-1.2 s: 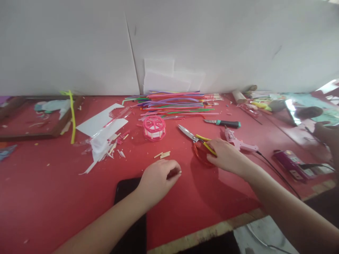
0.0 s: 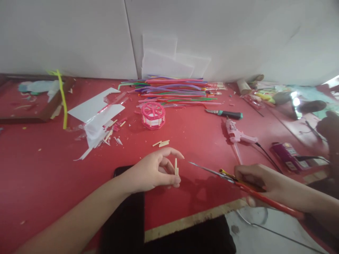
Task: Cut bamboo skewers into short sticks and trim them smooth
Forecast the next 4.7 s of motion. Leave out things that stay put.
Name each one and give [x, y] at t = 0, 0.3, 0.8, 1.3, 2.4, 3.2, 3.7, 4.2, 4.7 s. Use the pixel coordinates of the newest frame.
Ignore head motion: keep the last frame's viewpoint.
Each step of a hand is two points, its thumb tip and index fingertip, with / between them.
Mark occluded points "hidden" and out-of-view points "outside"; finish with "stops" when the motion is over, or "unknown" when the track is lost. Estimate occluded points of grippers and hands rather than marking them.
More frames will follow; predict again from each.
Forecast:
scissors with yellow and red handles: [222, 171] [233, 187] [231, 190] [231, 190] [226, 190] [196, 132] [192, 148] [189, 158] [185, 154]
partly cut bamboo stick: [176, 167] [178, 172] [180, 175] [181, 175] [181, 175] [166, 121] [164, 143] [174, 154] [170, 151]
short bamboo stick: [177, 172] [180, 178] [181, 181] [182, 181] [181, 182] [168, 153] hidden hidden hidden
left hand: [182, 182]/[180, 162] [185, 191]/[186, 171] [185, 192]/[190, 170] [185, 193]/[191, 169] [184, 193]/[190, 167] [168, 153]/[166, 147] [164, 147]/[165, 149] [168, 156]/[173, 159] [166, 153]/[168, 154]

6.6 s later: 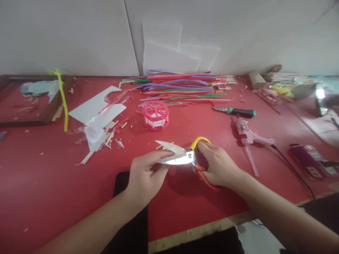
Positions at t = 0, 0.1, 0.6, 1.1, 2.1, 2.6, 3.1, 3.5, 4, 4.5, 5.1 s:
scissors with yellow and red handles: [192, 157] [191, 156] [191, 157] [191, 157] [195, 163] [195, 157] [203, 134] stops
partly cut bamboo stick: [176, 156] [176, 155] [177, 157] [177, 157] [182, 166] [180, 156] [163, 141] [184, 159] [181, 158] [181, 158] hidden
left hand: [167, 159]/[175, 158] [168, 159]/[176, 157] [169, 160]/[179, 160] [167, 160]/[176, 163] [186, 166]/[184, 182] [182, 156]/[179, 174] [162, 147]/[167, 148] [176, 163]/[178, 162] [170, 166]/[174, 168] stops
right hand: [197, 163]/[195, 156] [197, 164]/[194, 156] [198, 165]/[194, 157] [198, 165]/[194, 157] [203, 167]/[203, 161] [201, 164]/[201, 158] [206, 142]/[211, 136] [197, 159]/[190, 156] [192, 162]/[187, 168] [194, 165]/[187, 169] [190, 169]/[183, 168]

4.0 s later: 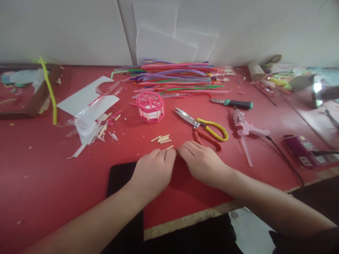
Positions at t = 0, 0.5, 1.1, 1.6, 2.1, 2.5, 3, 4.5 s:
left hand: [165, 159]/[170, 161] [165, 159]/[169, 161] [165, 160]/[168, 162] [164, 161]/[168, 162] [171, 151]/[173, 156] [172, 154]/[175, 153] [165, 152]/[168, 156] [170, 150]/[174, 148]
right hand: [187, 154]/[182, 160] [189, 157]/[182, 161] [185, 162]/[178, 160] [183, 160]/[177, 161] [184, 144]/[178, 147] [179, 136]/[177, 132] [102, 116]/[98, 123] unknown

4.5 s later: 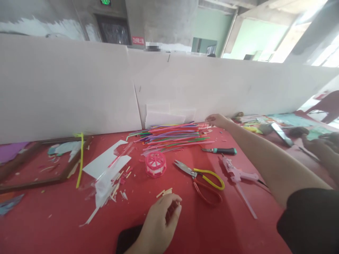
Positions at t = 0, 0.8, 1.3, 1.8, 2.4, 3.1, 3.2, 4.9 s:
long bamboo skewer: hidden hidden hidden hidden [209, 112] [193, 173] [197, 173] [178, 181]
bamboo skewer in clear and red wrapper: hidden hidden hidden hidden [212, 113] [191, 177] [195, 176] [205, 171]
left hand: [178, 206]/[181, 203] [179, 211]/[182, 207] [182, 215]/[187, 214] [180, 215]/[186, 213] [174, 206]/[181, 202] [174, 208]/[179, 203] [175, 207]/[181, 202] [150, 194]/[154, 204]

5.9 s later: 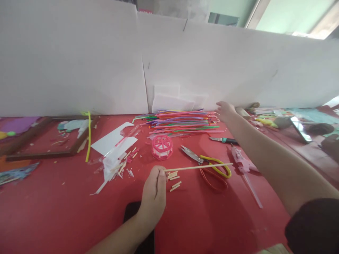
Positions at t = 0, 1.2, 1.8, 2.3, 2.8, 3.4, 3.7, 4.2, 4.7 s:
short bamboo stick: [176, 184] hidden [179, 181] [186, 188] [183, 188] [184, 190] [184, 189] [183, 192] [184, 192]
long bamboo skewer: [198, 167] [211, 152] [204, 156] [198, 165] [189, 176] [175, 177] [181, 166] [194, 178] [183, 182]
left hand: [161, 170]/[166, 180] [177, 188]/[176, 191] [170, 187]/[177, 183] [182, 190]/[186, 182] [180, 189]/[183, 183] [182, 190]/[180, 190] [179, 191]/[180, 190] [178, 193]/[180, 190] [180, 190]/[179, 190]
right hand: [209, 101]/[209, 97] [207, 158]/[201, 160] [195, 169]/[193, 168] [191, 183]/[186, 181] [187, 189]/[184, 190] [185, 190]/[185, 189] [189, 189]/[185, 190] [186, 193]/[185, 194] [185, 192]/[186, 196]

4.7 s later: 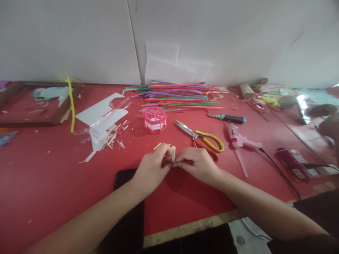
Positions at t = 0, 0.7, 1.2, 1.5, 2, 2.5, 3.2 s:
scissors with yellow and red handles: [198, 137] [198, 137] [197, 137] [197, 136] [200, 126] [215, 143] [210, 160]
long bamboo skewer: [174, 154] [177, 153] [180, 149] [180, 150] [179, 144] [183, 146] [182, 144]
right hand: [175, 163]/[175, 166] [177, 161]/[174, 166] [206, 142]/[207, 144] [210, 143]/[213, 147] [210, 135]/[206, 129] [216, 155]/[213, 148] [220, 161]/[218, 159]

